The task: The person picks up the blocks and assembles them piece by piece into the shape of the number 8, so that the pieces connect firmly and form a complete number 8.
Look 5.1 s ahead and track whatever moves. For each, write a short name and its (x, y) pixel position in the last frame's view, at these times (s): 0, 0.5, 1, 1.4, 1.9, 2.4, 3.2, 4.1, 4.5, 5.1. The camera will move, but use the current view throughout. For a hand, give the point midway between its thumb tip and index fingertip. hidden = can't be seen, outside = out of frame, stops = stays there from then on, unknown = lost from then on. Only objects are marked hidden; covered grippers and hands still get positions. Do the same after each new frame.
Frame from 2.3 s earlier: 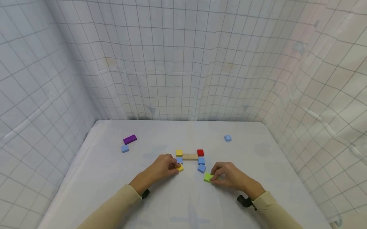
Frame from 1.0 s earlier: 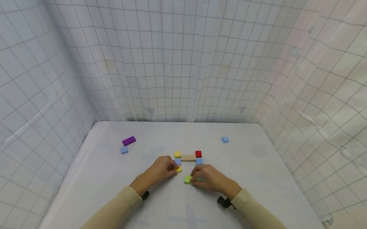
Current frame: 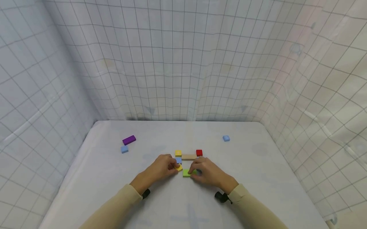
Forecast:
left hand: (172, 170) (172, 170) (172, 169) (173, 170) (172, 170) (173, 170) (172, 170) (173, 164) (173, 153) (173, 153)
right hand: (184, 176) (185, 174) (184, 174) (188, 171) (195, 171) (195, 171) (195, 171) (198, 167) (206, 157) (218, 145)

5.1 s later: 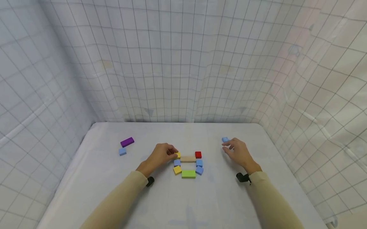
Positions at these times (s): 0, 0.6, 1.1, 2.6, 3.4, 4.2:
light blue square block: (225, 139) (224, 139) (222, 139) (203, 147) (198, 148) (197, 149)
right hand: (217, 147) (218, 140) (216, 140) (198, 147) (192, 146) (191, 148)

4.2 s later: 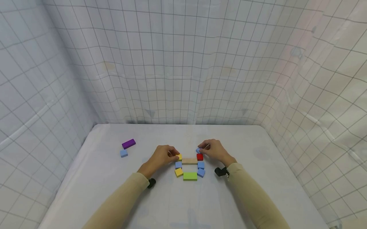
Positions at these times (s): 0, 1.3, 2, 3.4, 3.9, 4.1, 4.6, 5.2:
light blue square block: (124, 153) (124, 153) (124, 153) hidden (124, 153) (125, 153) (129, 153) (142, 151)
left hand: (173, 157) (173, 156) (173, 156) (127, 149) (122, 153) (122, 153) (126, 153) (139, 151)

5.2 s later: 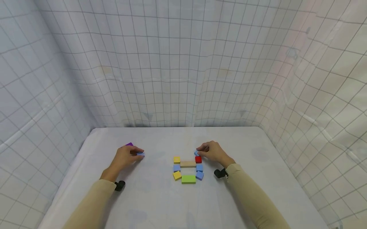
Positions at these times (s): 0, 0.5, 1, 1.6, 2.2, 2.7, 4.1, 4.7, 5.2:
light blue square block: (140, 154) (152, 153) (161, 151) (170, 151) (176, 152) stops
left hand: (137, 154) (149, 153) (158, 151) (165, 149) (171, 150) (172, 151) (172, 152) (164, 147) (141, 141)

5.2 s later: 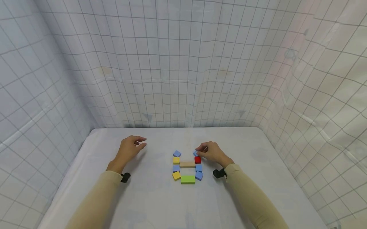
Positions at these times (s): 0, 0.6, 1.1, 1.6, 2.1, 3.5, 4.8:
purple rectangular block: (126, 148) (126, 148) (126, 147) (127, 147) (134, 147) (160, 146) (177, 145)
left hand: (141, 142) (124, 144) (121, 149) (121, 148) (128, 148) (154, 146) (171, 144)

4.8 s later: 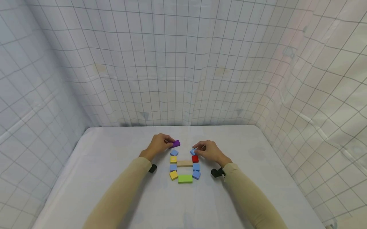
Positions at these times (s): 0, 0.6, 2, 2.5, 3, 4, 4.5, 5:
purple rectangular block: (174, 144) (179, 145) (184, 149) stops
left hand: (168, 143) (173, 143) (178, 147) (178, 148) (176, 146) (168, 150) (168, 150) (172, 148)

